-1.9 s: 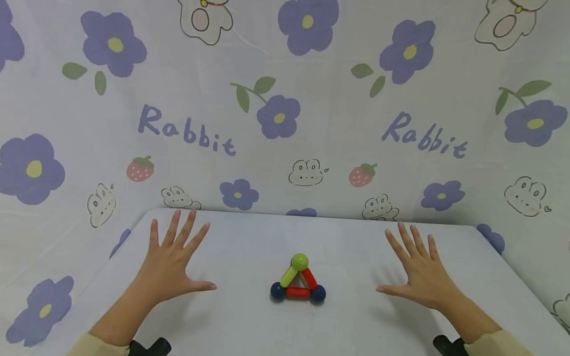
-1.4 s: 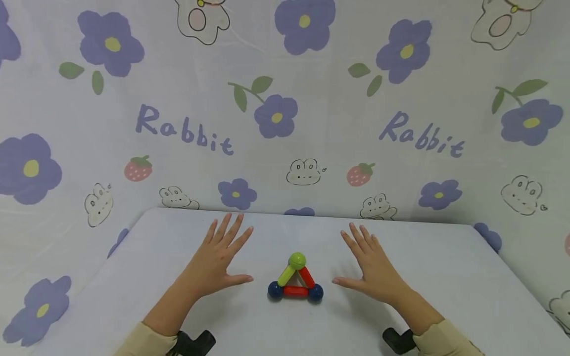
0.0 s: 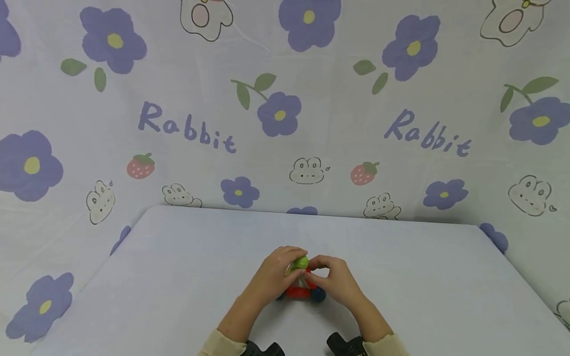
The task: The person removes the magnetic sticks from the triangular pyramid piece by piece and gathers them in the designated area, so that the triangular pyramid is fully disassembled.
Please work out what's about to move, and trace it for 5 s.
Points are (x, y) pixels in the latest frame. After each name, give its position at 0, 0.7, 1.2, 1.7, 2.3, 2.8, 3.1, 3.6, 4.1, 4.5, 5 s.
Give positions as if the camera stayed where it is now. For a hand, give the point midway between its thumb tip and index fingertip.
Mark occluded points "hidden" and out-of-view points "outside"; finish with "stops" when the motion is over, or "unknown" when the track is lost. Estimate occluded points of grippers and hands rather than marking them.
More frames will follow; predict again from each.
magnetic stick-and-ball pyramid frame: (301, 287) (300, 282) (302, 282) (307, 283) (311, 283) (313, 284) (313, 284) (311, 283) (318, 283) stops
green magnetic ball: (301, 262) (281, 255) (270, 256) (266, 262) (266, 272) (268, 273) stops
yellow-green magnetic stick: (287, 272) (282, 276) (277, 276) (277, 278) (280, 285) stops
left hand: (310, 255) (290, 246) (281, 248) (276, 252) (275, 262) stops
right hand: (306, 263) (313, 261) (333, 260) (347, 271) (349, 278) (350, 278) (350, 278) (332, 266) (296, 269) (287, 275) (285, 277)

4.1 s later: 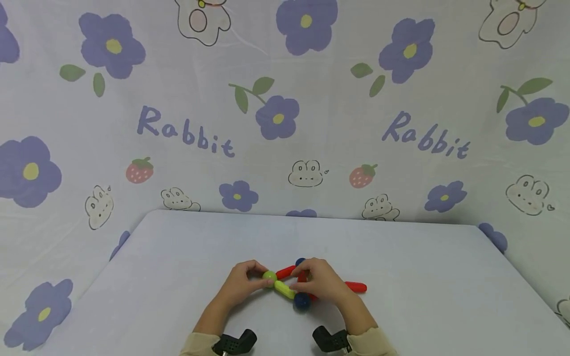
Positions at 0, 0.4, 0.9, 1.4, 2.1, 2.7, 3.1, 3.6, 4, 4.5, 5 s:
yellow-green magnetic stick: (285, 290) (282, 288) (282, 288) (280, 295) (281, 301) stops
right hand: (296, 272) (286, 279) (285, 280) (282, 286) (280, 283) (286, 264) (286, 266) (285, 260) (284, 260) (290, 266) (298, 289)

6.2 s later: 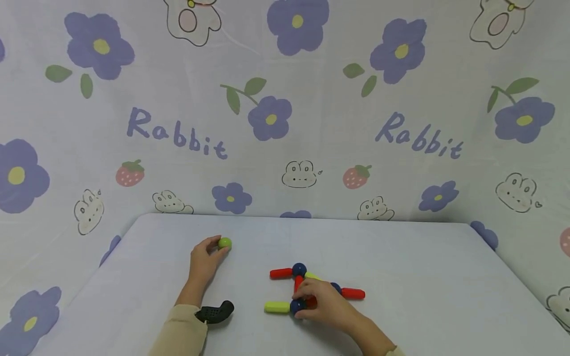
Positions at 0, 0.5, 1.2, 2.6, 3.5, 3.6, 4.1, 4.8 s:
magnetic stick-and-ball pyramid frame: (306, 286) (306, 286) (307, 285) (307, 285) (317, 282) stops
yellow-green magnetic stick: (277, 308) (277, 308) (278, 310) (278, 310) (252, 292) (249, 290) (220, 281) (196, 260)
left hand: (236, 235) (240, 244) (285, 298) (284, 296) (260, 279) (258, 278) (231, 272) (208, 252)

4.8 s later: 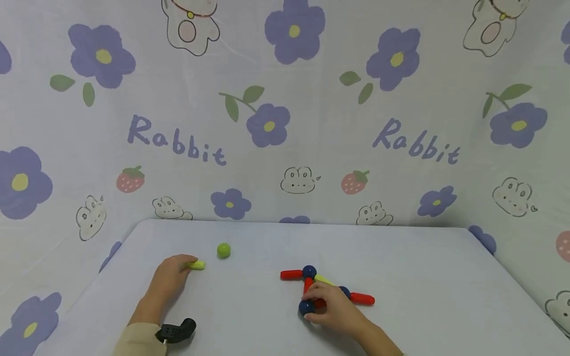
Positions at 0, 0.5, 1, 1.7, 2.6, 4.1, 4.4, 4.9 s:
magnetic stick-and-ball pyramid frame: (316, 287) (316, 286) (317, 286) (316, 287) (308, 301) (329, 306) (326, 303) (325, 300)
red magnetic stick: (291, 275) (291, 275) (291, 275) (291, 275) (275, 299) (284, 327) stops
left hand: (207, 257) (206, 256) (206, 252) (226, 265) (280, 288) (293, 307) stops
right hand: (306, 296) (306, 296) (306, 297) (305, 296) (302, 315) (337, 314) (322, 305) (302, 303)

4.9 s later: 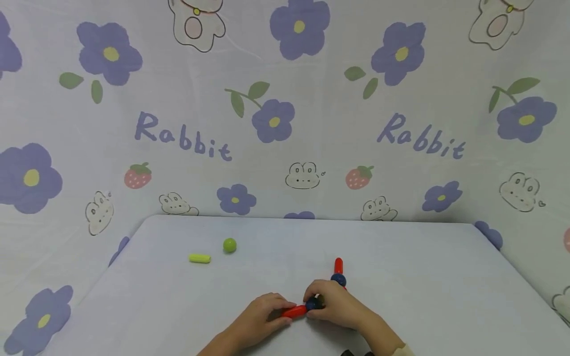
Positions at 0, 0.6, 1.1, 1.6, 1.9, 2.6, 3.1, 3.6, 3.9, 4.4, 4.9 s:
red magnetic stick: (294, 311) (293, 308) (292, 308) (291, 308) (290, 308) (289, 309) (288, 309) (259, 290) (252, 286) (221, 283) (200, 276)
left hand: (299, 300) (297, 297) (295, 296) (294, 295) (293, 296) (291, 296) (291, 296) (266, 281) (258, 277) (230, 274) (209, 267)

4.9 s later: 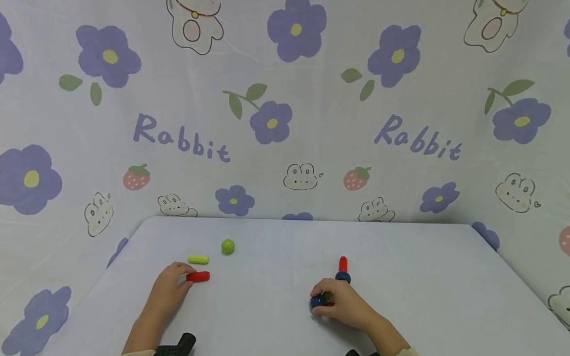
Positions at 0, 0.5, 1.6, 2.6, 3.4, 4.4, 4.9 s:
magnetic stick-and-ball pyramid frame: (334, 291) (334, 290) (334, 291) (336, 298) (316, 287) (309, 296) (309, 297)
left hand: (208, 268) (210, 263) (202, 263) (232, 264) (300, 299) (304, 301) (305, 303)
right hand: (314, 292) (314, 293) (315, 291) (349, 299) (315, 296) (310, 300) (311, 301)

